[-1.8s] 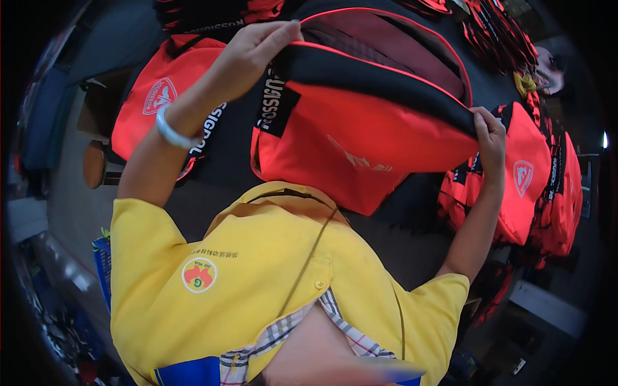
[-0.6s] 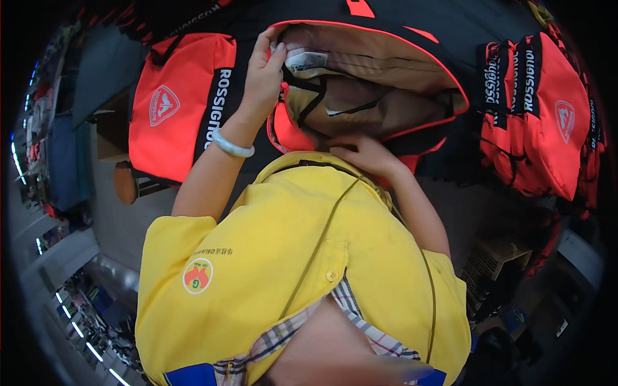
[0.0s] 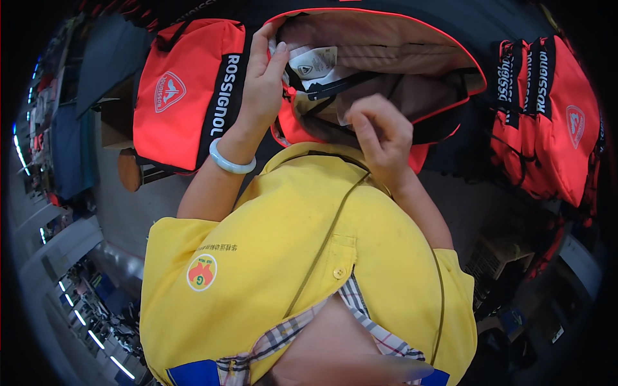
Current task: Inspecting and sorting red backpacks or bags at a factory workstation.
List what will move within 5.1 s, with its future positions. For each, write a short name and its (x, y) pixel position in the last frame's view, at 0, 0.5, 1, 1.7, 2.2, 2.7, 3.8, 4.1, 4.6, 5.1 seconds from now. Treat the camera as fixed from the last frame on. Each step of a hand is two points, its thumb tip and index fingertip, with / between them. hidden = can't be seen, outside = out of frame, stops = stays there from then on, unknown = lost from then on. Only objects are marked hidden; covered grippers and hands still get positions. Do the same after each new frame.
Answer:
red Rossignol backpack: (372, 82) (377, 89) (378, 100) (376, 98) (376, 98) (375, 98) (467, 33) outside (424, 88) (392, 85)
left hand: (285, 45)/(286, 23) (301, 88)/(294, 44) (304, 122)/(302, 54) (309, 121)/(299, 50) (311, 124)/(302, 60) (310, 125)/(307, 62) unknown
right hand: (347, 118)/(348, 115) (357, 104)/(366, 94) (325, 169)/(322, 161) (339, 134)/(341, 122) (320, 148)/(330, 145) (335, 136)/(342, 134) unknown

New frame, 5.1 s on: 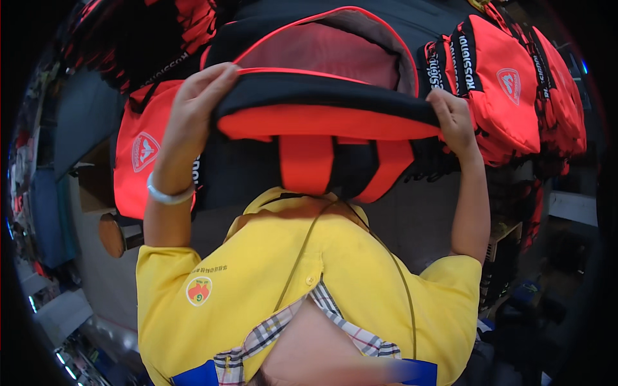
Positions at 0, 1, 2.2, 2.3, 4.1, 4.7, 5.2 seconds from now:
red Rossignol backpack: (323, 104) (275, 101) (208, 154) (210, 155) (307, 129) (317, 159) (307, 157)
left hand: (228, 69)/(243, 70) (144, 50)/(160, 44) (199, 89)/(188, 87) (199, 89)/(188, 87) (334, 200)/(355, 179) (300, 156)/(309, 139) (182, 124)/(210, 77)
right hand: (427, 92)/(432, 107) (412, 37)/(397, 39) (243, 149)/(228, 126) (242, 148)/(229, 125) unknown

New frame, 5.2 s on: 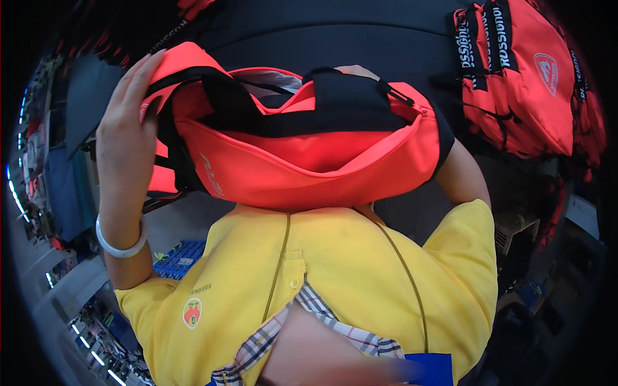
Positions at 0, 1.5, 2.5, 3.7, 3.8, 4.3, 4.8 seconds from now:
red Rossignol backpack: (295, 130) (293, 128) (318, 88) (321, 63) (320, 52) (323, 52) (315, 59)
left hand: (143, 107)/(161, 53) (115, 116)/(104, 82) (246, 80)/(284, 83) (260, 116)/(258, 118) (261, 119)/(257, 118) (247, 179)/(233, 170) (228, 177)/(239, 180)
right hand: (314, 69)/(325, 81) (335, 48)/(347, 45) (392, 57)/(349, 58) (376, 117)/(376, 115) (373, 124)/(373, 121) (397, 178)/(407, 169) (372, 153)/(358, 143)

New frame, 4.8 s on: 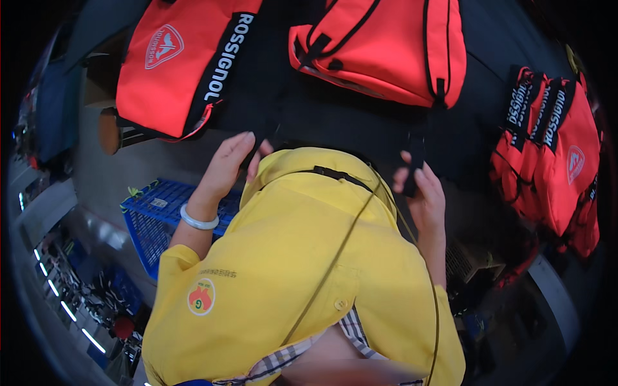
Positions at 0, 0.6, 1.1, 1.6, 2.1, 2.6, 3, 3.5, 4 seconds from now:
red Rossignol backpack: (386, 46) (377, 69) (376, 70) (378, 65) (380, 59) (372, 62) (360, 86) (365, 84) (364, 65)
left hand: (255, 142)/(266, 148) (315, 127)/(334, 115) (321, 138)/(333, 109) (320, 142)/(333, 106) (233, 148)/(256, 163) (199, 132)/(213, 136) (183, 106)/(179, 97) (282, 67)/(297, 73) (285, 92)/(300, 91)
right hand: (418, 173)/(406, 155) (377, 159)/(367, 132) (377, 160)/(370, 130) (376, 160)/(367, 125) (397, 163)/(381, 145) (421, 179)/(407, 180) (449, 189)/(452, 184) (459, 129)/(443, 110) (455, 140)/(443, 122)

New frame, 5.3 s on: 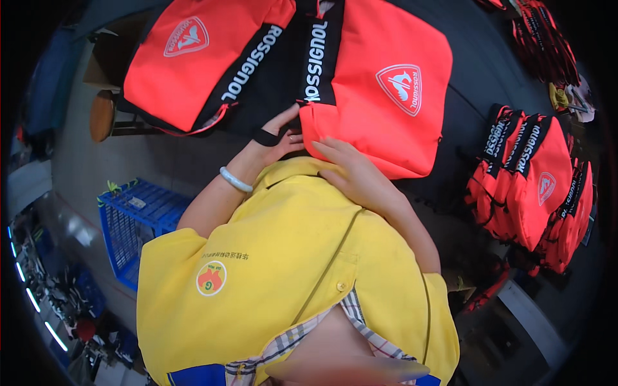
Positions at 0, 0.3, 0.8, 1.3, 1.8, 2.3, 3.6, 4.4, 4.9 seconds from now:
red Rossignol backpack: (375, 87) (374, 94) (378, 96) (378, 90) (367, 99) (339, 85) (333, 86) (521, 200) (542, 187)
left hand: (291, 108)/(308, 112) (300, 125)/(301, 119) (318, 131)/(308, 106) (318, 139)/(309, 112) (222, 129)/(226, 132) (245, 89)/(246, 89) (257, 101)/(239, 85) (458, 182)/(461, 165) (521, 210)/(511, 174)
right hand: (327, 168)/(321, 141) (379, 163)/(384, 149) (363, 163)/(373, 142) (370, 169)/(376, 151) (438, 176)/(439, 174) (382, 171)/(395, 163) (405, 150)/(401, 149) (529, 287)/(536, 286) unknown

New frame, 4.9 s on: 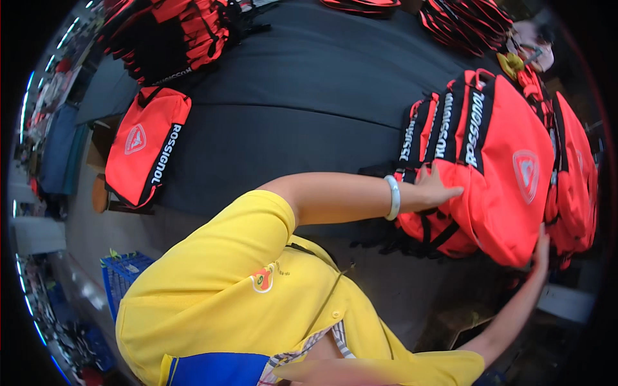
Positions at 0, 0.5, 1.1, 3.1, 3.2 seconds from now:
red Rossignol backpack: (147, 145) (147, 145) (155, 140) (288, 97) (288, 97)
left hand: (469, 212)/(445, 174) (328, 189)/(333, 178) (135, 182)/(140, 190) (209, 75)/(213, 75) (208, 77)/(211, 77)

